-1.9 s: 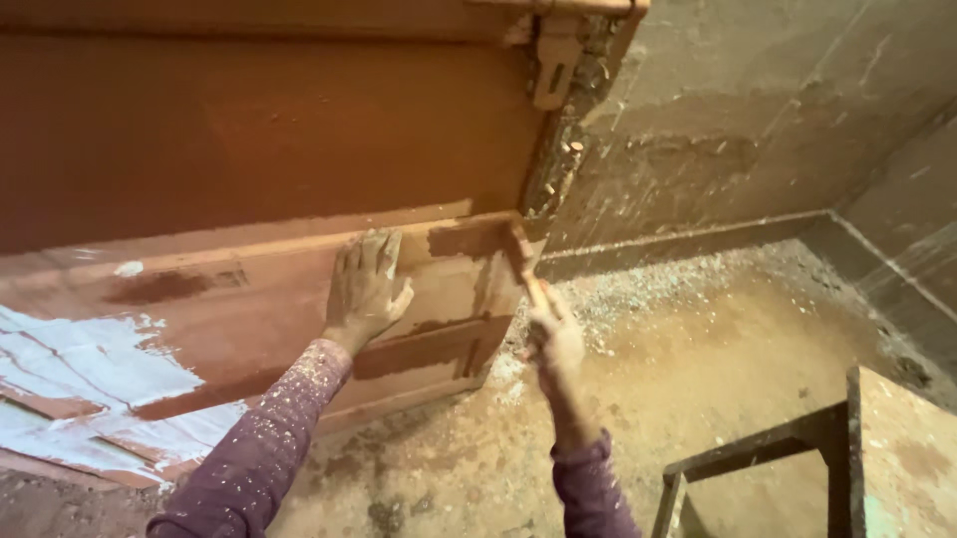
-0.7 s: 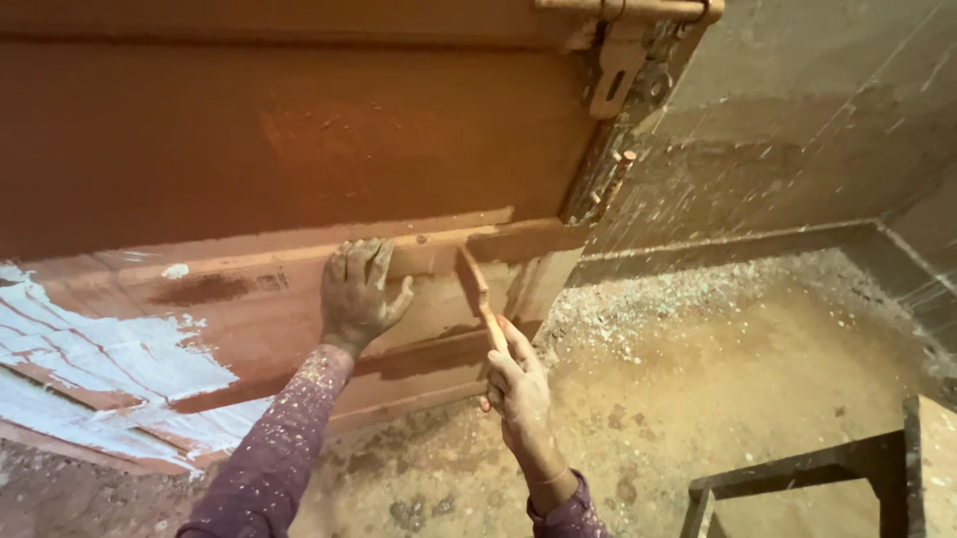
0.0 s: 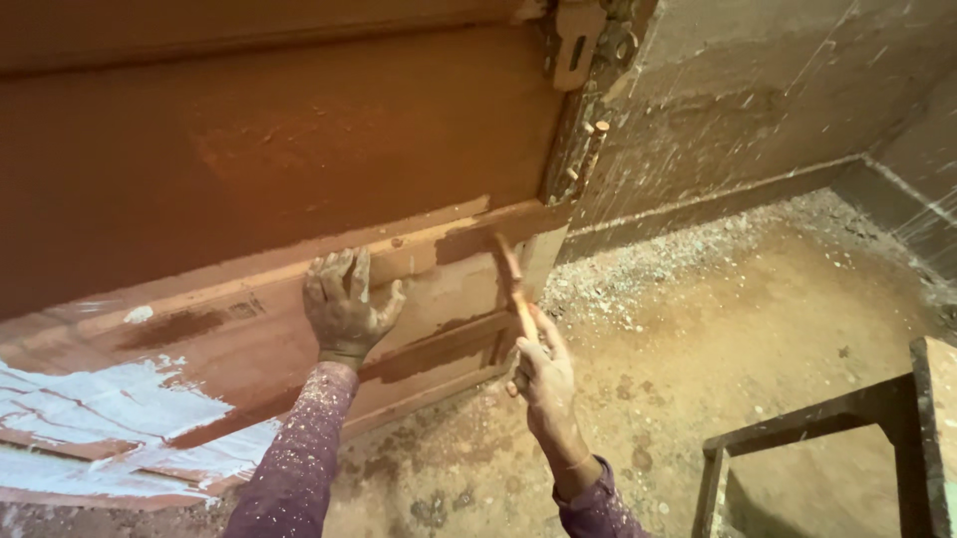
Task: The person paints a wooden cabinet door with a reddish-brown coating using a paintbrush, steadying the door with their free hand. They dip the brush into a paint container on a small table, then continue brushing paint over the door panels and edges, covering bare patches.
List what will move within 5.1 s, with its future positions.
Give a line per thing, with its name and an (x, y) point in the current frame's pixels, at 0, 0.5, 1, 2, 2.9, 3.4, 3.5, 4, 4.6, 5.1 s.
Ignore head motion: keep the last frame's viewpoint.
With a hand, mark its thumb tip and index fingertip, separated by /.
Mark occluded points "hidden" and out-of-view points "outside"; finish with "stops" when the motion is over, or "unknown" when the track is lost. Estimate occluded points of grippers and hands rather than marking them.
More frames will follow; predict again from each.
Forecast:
wooden-handled paintbrush: (516, 287) (509, 278) (528, 275) (456, 300) (626, 246) (618, 247) (614, 244) (590, 254) (519, 268) (594, 254)
right hand: (516, 340)/(522, 304) (516, 334)/(522, 299) (537, 328)/(542, 293) (496, 346)/(491, 311) (611, 284)/(621, 259) (609, 288)/(617, 259) (610, 288)/(618, 258) (581, 299)/(588, 264) (522, 320)/(525, 287) (586, 299)/(597, 265)

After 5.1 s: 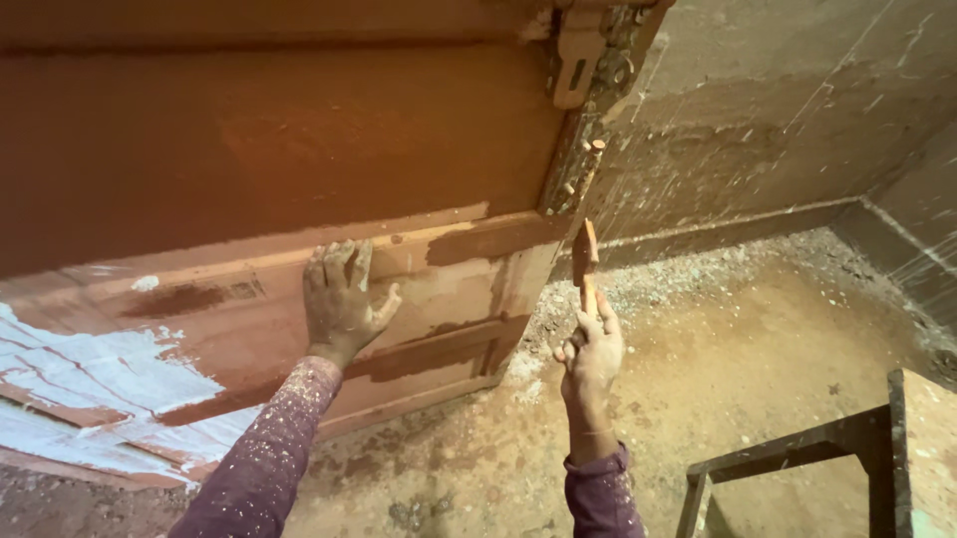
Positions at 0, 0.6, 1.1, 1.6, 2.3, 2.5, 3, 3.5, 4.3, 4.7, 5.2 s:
wooden-handled paintbrush: (586, 269) (545, 278) (495, 286) (480, 292) (572, 265) (514, 277) (513, 276) (558, 261) (514, 271) (442, 293) (434, 293)
left hand: (414, 262)/(379, 203) (395, 281)/(369, 206) (392, 259)/(357, 210) (392, 249)/(356, 210) (401, 247)/(357, 208) (403, 247)/(358, 207) (398, 252)/(358, 208) (402, 253)/(360, 203) (403, 250)/(354, 200) stops
right hand: (576, 311)/(589, 280) (537, 321)/(547, 291) (501, 342)/(509, 311) (491, 348)/(502, 319) (567, 301)/(581, 276) (509, 328)/(525, 300) (526, 325)/(531, 296) (557, 310)/(571, 281) (512, 322)/(523, 292) (461, 345)/(465, 312) (455, 348)/(458, 316)

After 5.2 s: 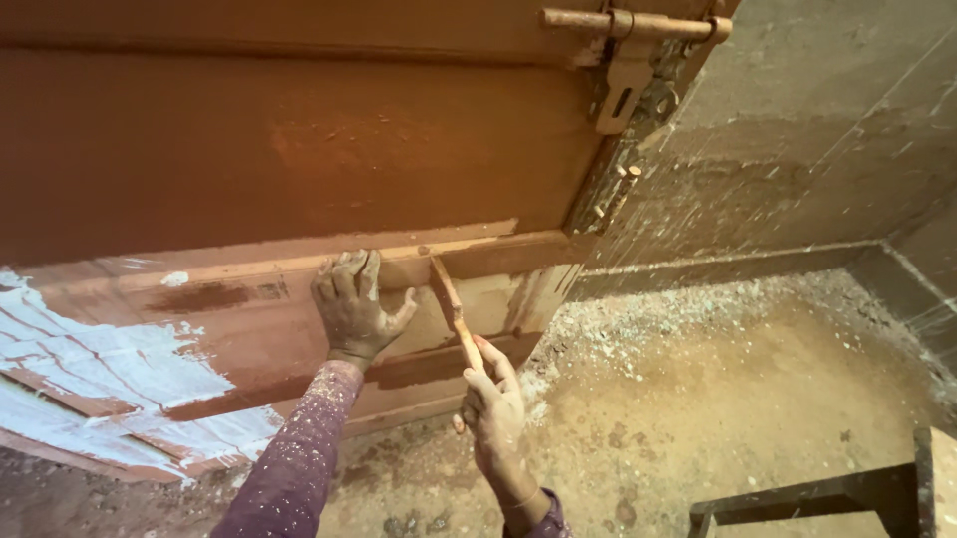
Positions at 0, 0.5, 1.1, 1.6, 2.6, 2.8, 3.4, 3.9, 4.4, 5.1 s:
wooden-handled paintbrush: (455, 309) (461, 313) (452, 310) (480, 307) (523, 302) (469, 313) (501, 307) (515, 300) (528, 295) (460, 313)
left hand: (433, 263)/(386, 212) (431, 264)/(385, 215) (431, 261)/(390, 212) (430, 262)/(392, 214) (436, 268)/(395, 212) (438, 268)/(398, 208) (439, 260)/(397, 204) (436, 258)/(395, 210) (428, 257)/(402, 231) (435, 264)/(407, 230)
right hand: (472, 368)/(477, 334) (467, 370)/(474, 338) (463, 371)/(470, 339) (485, 367)/(494, 337) (520, 348)/(533, 329) (495, 354)/(498, 329) (527, 345)/(521, 322) (530, 333)/(528, 316) (528, 339)/(539, 311) (480, 359)/(483, 331)

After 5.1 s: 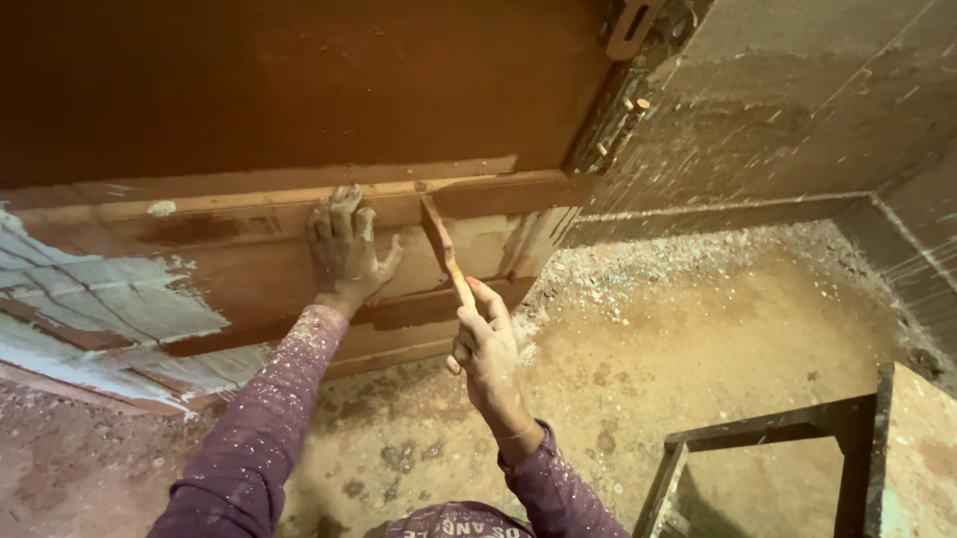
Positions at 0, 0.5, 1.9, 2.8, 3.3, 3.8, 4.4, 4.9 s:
wooden-handled paintbrush: (449, 259) (455, 258) (517, 247) (589, 248) (582, 242) (492, 256) (458, 272) (510, 273)
left hand: (422, 205)/(390, 167) (434, 223)/(420, 144) (428, 204)/(394, 147) (401, 200)/(386, 150) stops
right hand: (469, 305)/(473, 277) (472, 301)/(475, 275) (501, 294)/(509, 271) (571, 280)/(580, 260) (578, 283)/(582, 260) (526, 299)/(526, 270) (508, 308)/(506, 280) (542, 317)/(539, 289)

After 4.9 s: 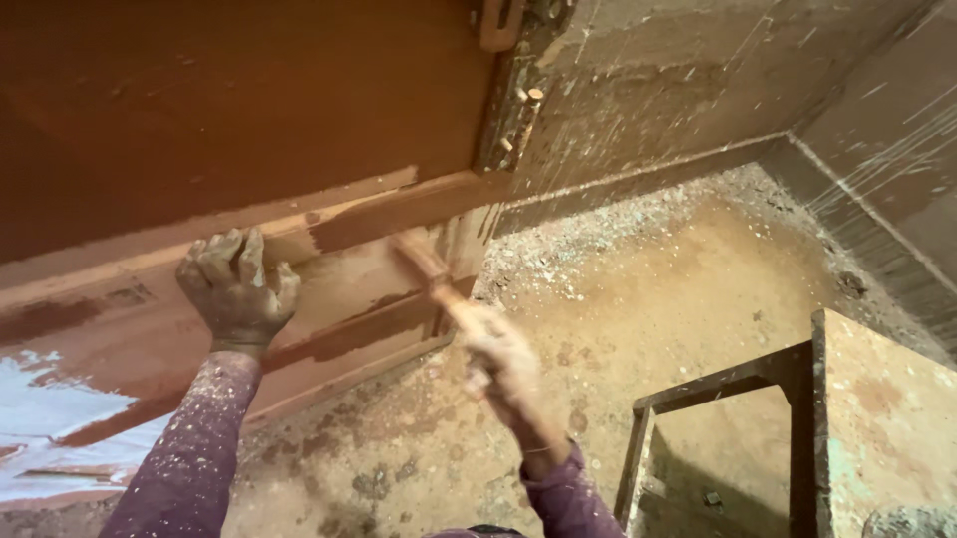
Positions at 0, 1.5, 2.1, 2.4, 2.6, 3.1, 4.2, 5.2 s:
wooden-handled paintbrush: (438, 285) (646, 217) (656, 233) (446, 264) (526, 223) (338, 295) (398, 259) (420, 250)
left hand: (298, 233)/(266, 184) (311, 227)/(268, 173) (317, 220)/(275, 175) (313, 214)/(274, 173) (315, 216)/(280, 171) (301, 220)/(274, 177) (286, 220)/(263, 180) (296, 225)/(260, 180)
right hand: (478, 326)/(472, 295) (627, 232)/(626, 205) (647, 222)/(638, 220) (467, 309)/(462, 273) (525, 263)/(527, 213) (390, 326)/(391, 291) (420, 315)/(421, 280) (443, 312)/(444, 274)

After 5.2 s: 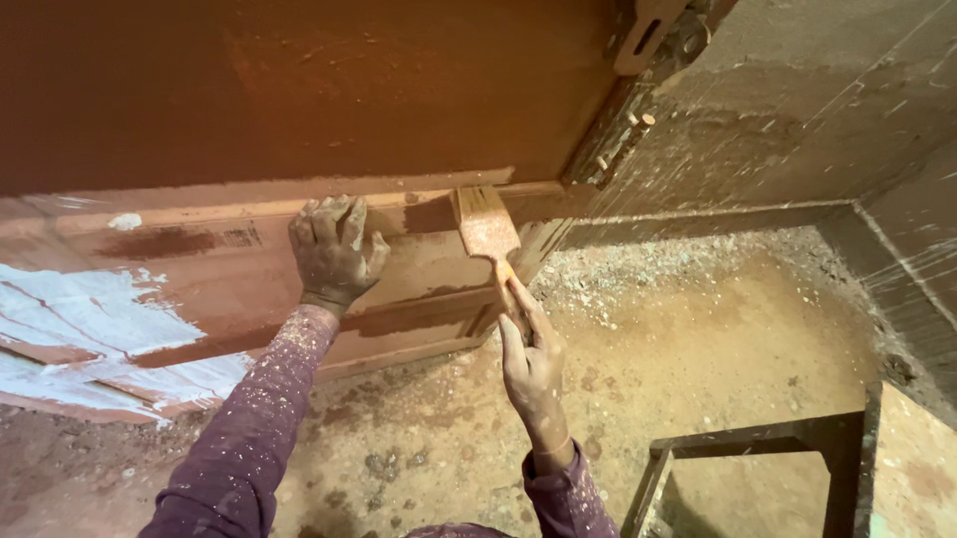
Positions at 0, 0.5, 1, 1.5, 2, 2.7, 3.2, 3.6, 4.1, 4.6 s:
wooden-handled paintbrush: (495, 251) (489, 253) (477, 248) (479, 242) (504, 244) (471, 245) (493, 249) (464, 257) (480, 261) (501, 261)
right hand: (506, 314)/(514, 277) (497, 315)/(506, 282) (493, 311)/(500, 278) (489, 310)/(497, 275) (505, 299)/(514, 263) (487, 303)/(497, 268) (505, 312)/(508, 284) (460, 312)/(472, 287) (485, 310)/(488, 287) (489, 301)/(508, 271)

